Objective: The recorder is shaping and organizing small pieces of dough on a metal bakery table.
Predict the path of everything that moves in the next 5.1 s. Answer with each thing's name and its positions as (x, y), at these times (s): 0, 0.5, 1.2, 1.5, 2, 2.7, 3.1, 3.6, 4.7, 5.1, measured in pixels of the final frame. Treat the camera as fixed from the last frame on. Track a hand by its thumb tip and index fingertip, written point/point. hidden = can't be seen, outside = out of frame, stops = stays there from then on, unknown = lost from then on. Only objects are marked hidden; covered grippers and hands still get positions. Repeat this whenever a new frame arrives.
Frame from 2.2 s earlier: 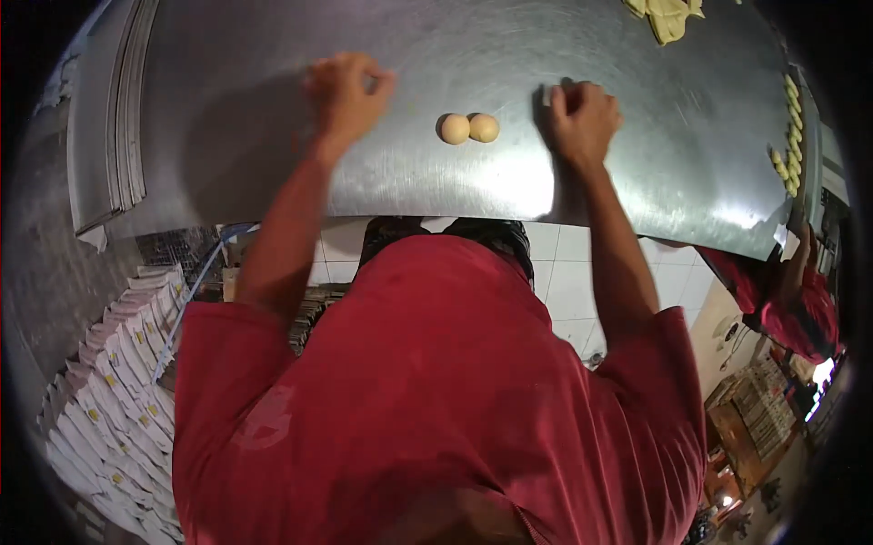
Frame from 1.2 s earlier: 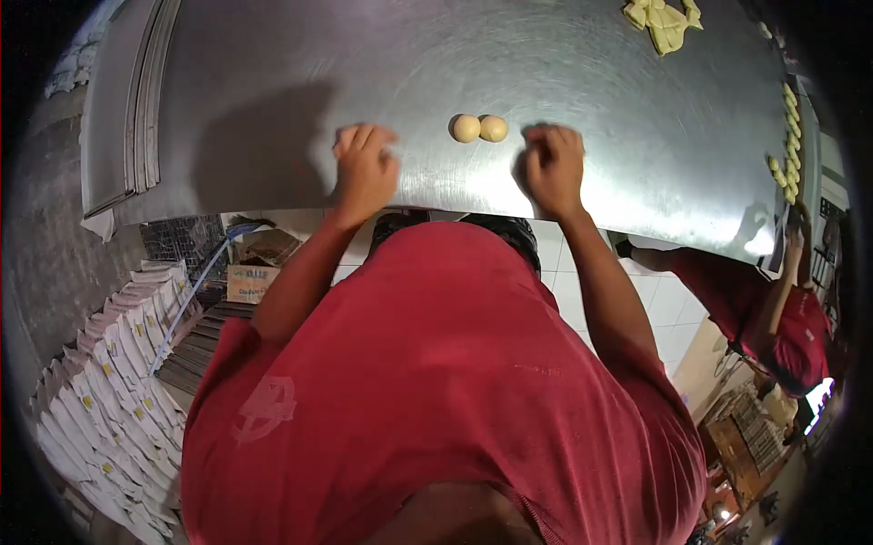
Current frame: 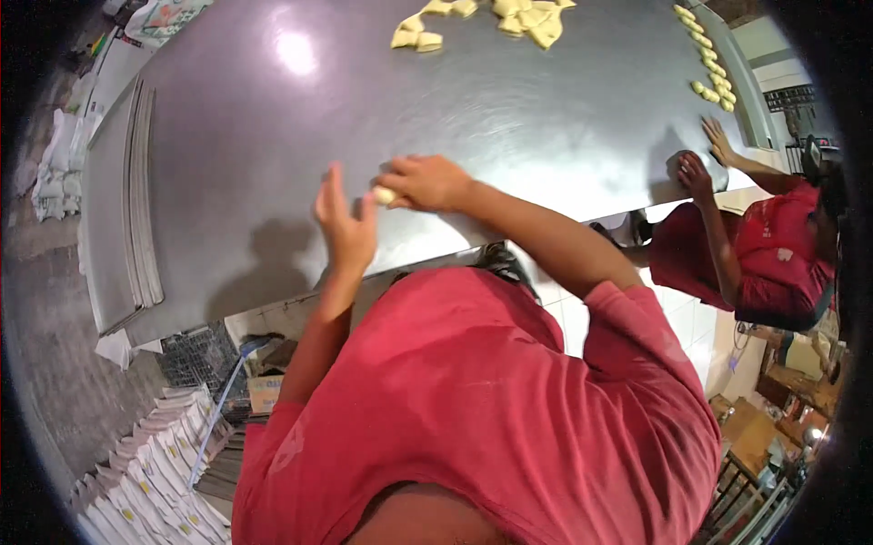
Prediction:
round dough ball: (513, 117) (602, 73) (610, 72) stops
round dough ball: (383, 195) (591, 64) (598, 64) stops
small dough piece: hidden hidden hidden (534, 140) (472, 162) hidden hidden hidden hidden (479, 160)
small dough piece: hidden hidden hidden (547, 134) (547, 122) hidden hidden hidden hidden (496, 153)
small dough piece: hidden hidden hidden hidden hidden hidden hidden hidden (382, 150) (357, 216)
left hand: (367, 197)/(332, 166) (351, 198)/(334, 176) (350, 193)/(335, 174) (498, 164)/(486, 144) (459, 147)/(459, 137) (436, 210)/(435, 205) (416, 184)/(422, 177) (403, 197)/(398, 177) (384, 175)/(377, 167) (369, 215)/(352, 201)
right hand: (391, 208)/(375, 182) (589, 73)/(590, 60) (513, 35)/(523, 36) (533, 147)/(544, 142) (543, 125)/(543, 120) (534, 169)/(532, 161) (537, 155)/(534, 149) (553, 165)/(550, 152) (390, 156)/(385, 138) (557, 169)/(556, 154)

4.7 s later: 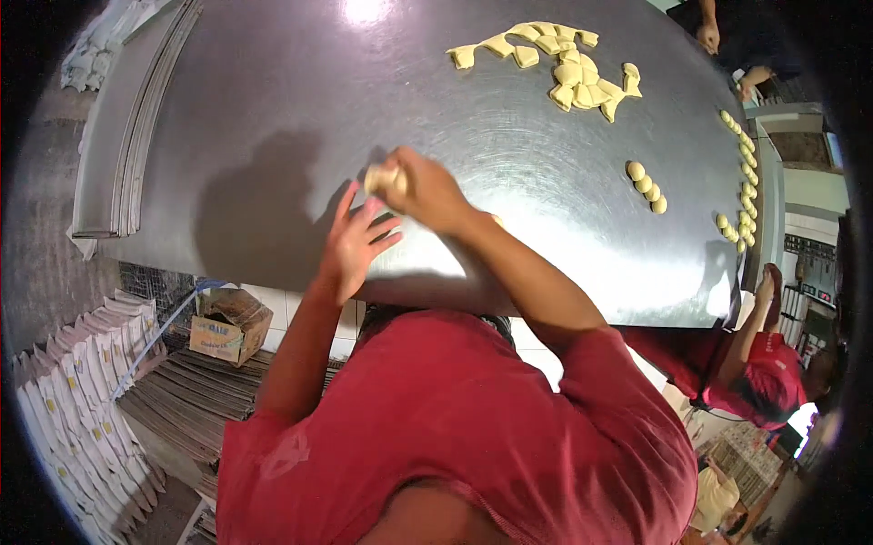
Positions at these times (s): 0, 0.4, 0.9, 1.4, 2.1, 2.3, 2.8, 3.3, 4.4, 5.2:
round dough ball: (644, 183) (644, 183) (644, 183) (644, 183) (644, 183) (644, 183) (644, 183) (644, 183) (726, 186) hidden
round dough ball: (636, 170) (636, 170) (636, 170) (636, 170) (636, 170) (636, 170) (636, 170) (636, 170) (722, 180) hidden
small dough piece: hidden (471, 226) (471, 226) (471, 226) (471, 223) (479, 227) (522, 211) hidden hidden hidden
small dough piece: (382, 180) (335, 234) hidden hidden (455, 222) (460, 225) (510, 195) hidden hidden hidden
left hand: (373, 207)/(372, 191) (346, 237)/(335, 218) (400, 256)/(403, 251) (352, 230)/(358, 225) (453, 229)/(457, 206) (458, 236)/(457, 190) (403, 201)/(401, 176) (396, 202)/(392, 177) (375, 209)/(375, 184) (404, 210)/(398, 187)
right hand: (387, 190)/(391, 167) (543, 260)/(549, 246) (524, 250)/(524, 243) (561, 247)/(561, 241) (513, 234)/(524, 203) (481, 241)/(477, 197) (512, 209)/(502, 199) (722, 191)/(725, 198) (731, 179)/(726, 179) (584, 96)/(589, 82)

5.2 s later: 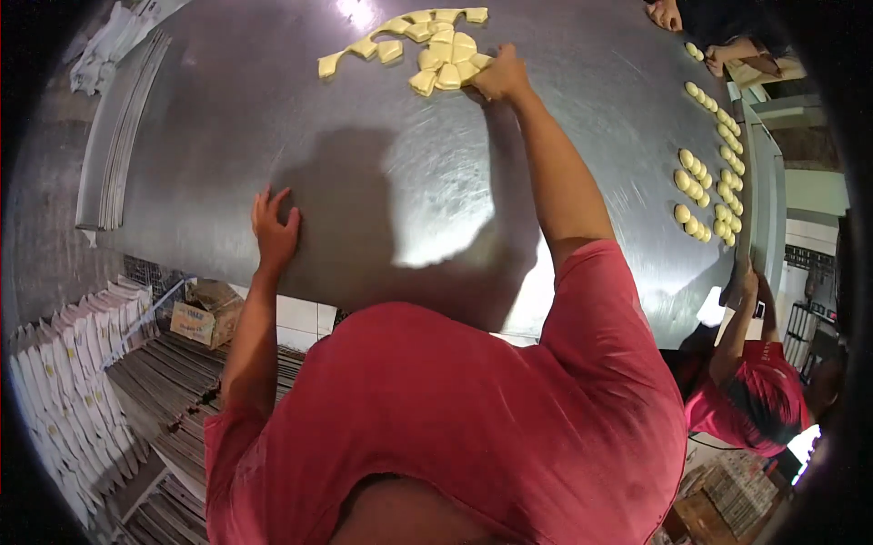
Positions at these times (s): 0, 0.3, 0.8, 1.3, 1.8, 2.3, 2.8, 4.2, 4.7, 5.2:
small dough piece: hidden hidden (387, 251) hidden hidden hidden hidden hidden (377, 229) (377, 229)
small dough piece: hidden hidden (419, 251) hidden hidden hidden hidden hidden (397, 232) (397, 232)
left hand: (290, 211)/(284, 191) (343, 252)/(345, 231) (387, 236)/(398, 222) (286, 246)/(285, 236) (290, 226)/(291, 221) (304, 191)/(303, 187) (316, 189)/(313, 181) (360, 237)/(368, 221) (288, 250)/(285, 242) (301, 244)/(303, 242)
right hand: (476, 79)/(491, 65) (502, 181)/(507, 177) (411, 254)/(428, 232) (469, 270)/(482, 260) (487, 250)/(485, 238) (505, 216)/(506, 209) (486, 203)/(485, 196) (389, 240)/(407, 214) (480, 285)/(489, 275) (470, 273)/(472, 265)

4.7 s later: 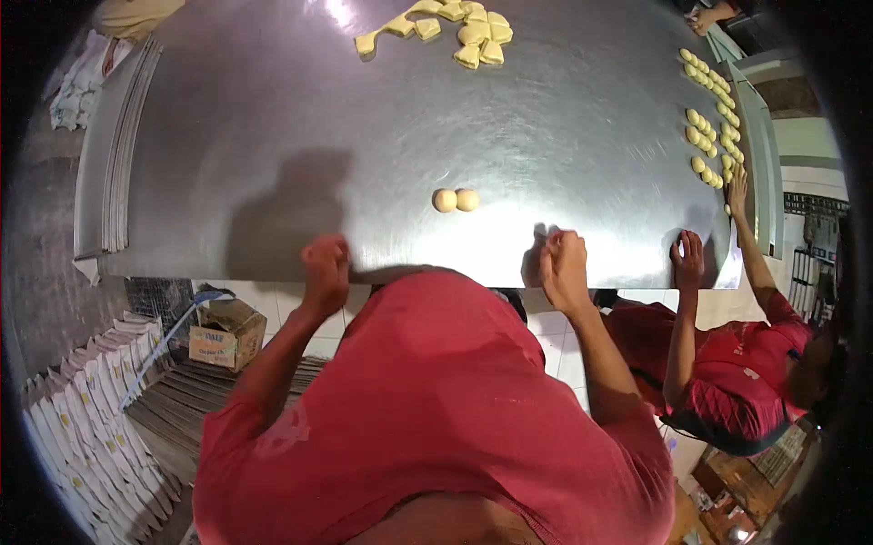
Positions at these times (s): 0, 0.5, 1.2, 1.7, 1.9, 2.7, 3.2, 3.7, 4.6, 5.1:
small dough piece: hidden hidden hidden hidden (309, 217) (437, 180) (690, 121) hidden hidden hidden
left hand: (340, 236)/(334, 228) (350, 230)/(352, 227) (344, 168)/(346, 164) (336, 188)/(330, 180) (327, 219)/(322, 203) (361, 192)/(338, 159) (348, 199)/(336, 174) (348, 203)/(338, 174) (413, 186)/(421, 180) (339, 219)/(334, 214)
right hand: (545, 245)/(553, 234) (532, 237)/(533, 228) (542, 181)/(544, 174) (520, 202)/(518, 193) (533, 232)/(536, 220) (434, 192)/(432, 170) (709, 116)/(703, 115) (672, 95)/(677, 94) (422, 203)/(432, 175) (554, 226)/(561, 210)

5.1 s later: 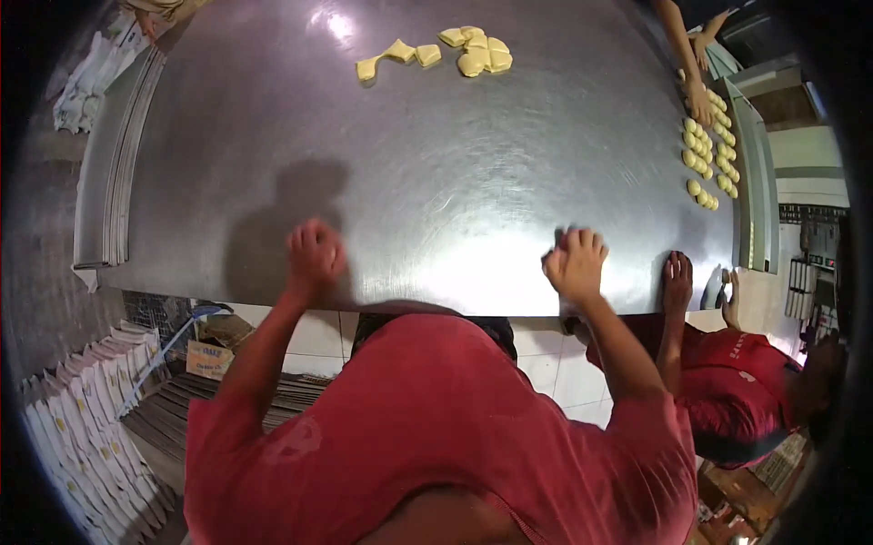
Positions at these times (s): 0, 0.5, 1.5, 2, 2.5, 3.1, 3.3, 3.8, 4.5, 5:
small dough piece: hidden hidden hidden hidden hidden (503, 161) (454, 209) (331, 220) hidden hidden
small dough piece: hidden hidden hidden hidden hidden (514, 151) (485, 194) hidden hidden hidden
left hand: (340, 245)/(335, 240) (327, 202)/(326, 197) (337, 185)/(337, 176) (416, 235)/(415, 196) (362, 256)/(343, 221) (410, 251)/(409, 221) (470, 217)/(471, 191) (349, 222)/(345, 213) (344, 240)/(340, 236) (323, 207)/(322, 203)
right hand: (552, 252)/(558, 237) (553, 233)/(554, 228) (547, 194)/(546, 188) (472, 237)/(483, 208) (503, 93)/(513, 68) (485, 168)/(503, 152) (469, 206)/(475, 189) (557, 221)/(557, 213) (544, 259)/(544, 251) (567, 241)/(567, 234)

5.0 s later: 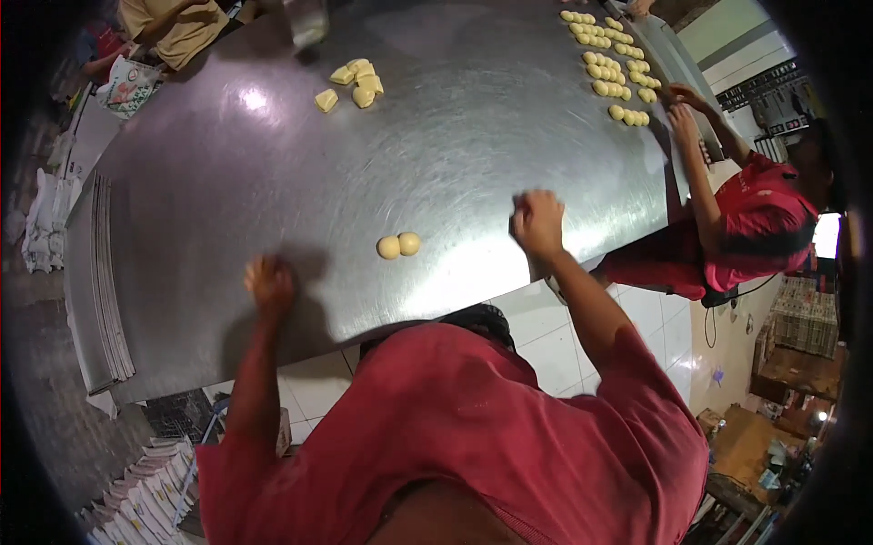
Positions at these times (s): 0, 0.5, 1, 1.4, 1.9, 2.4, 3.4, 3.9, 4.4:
round dough ball: (389, 248) (389, 248) (389, 248) (473, 161) (551, 89) hidden hidden hidden hidden
round dough ball: (408, 244) (408, 244) (408, 244) (482, 167) (551, 103) hidden hidden hidden hidden
small dough piece: hidden hidden (345, 247) (373, 248) (549, 78) (577, 68) hidden hidden hidden
small dough piece: hidden hidden (463, 225) (505, 172) (545, 122) hidden hidden hidden hidden
small dough piece: hidden hidden hidden (370, 90) (370, 90) (370, 90) (371, 93) (355, 221) hidden
left hand: (288, 266)/(286, 263) (289, 246)/(285, 244) (345, 259)/(340, 242) (351, 241)/(332, 217) (337, 246)/(326, 230) (338, 260)/(325, 241) (357, 242)/(345, 223) (366, 230)/(367, 215) (317, 303)/(314, 297)
right hand: (515, 214)/(512, 208) (510, 192)/(508, 187) (465, 235)/(463, 212) (381, 260)/(364, 235) (562, 80)/(544, 86) (598, 61)/(602, 63) (371, 109)/(380, 102) (376, 213)/(382, 201) (484, 230)/(487, 222)

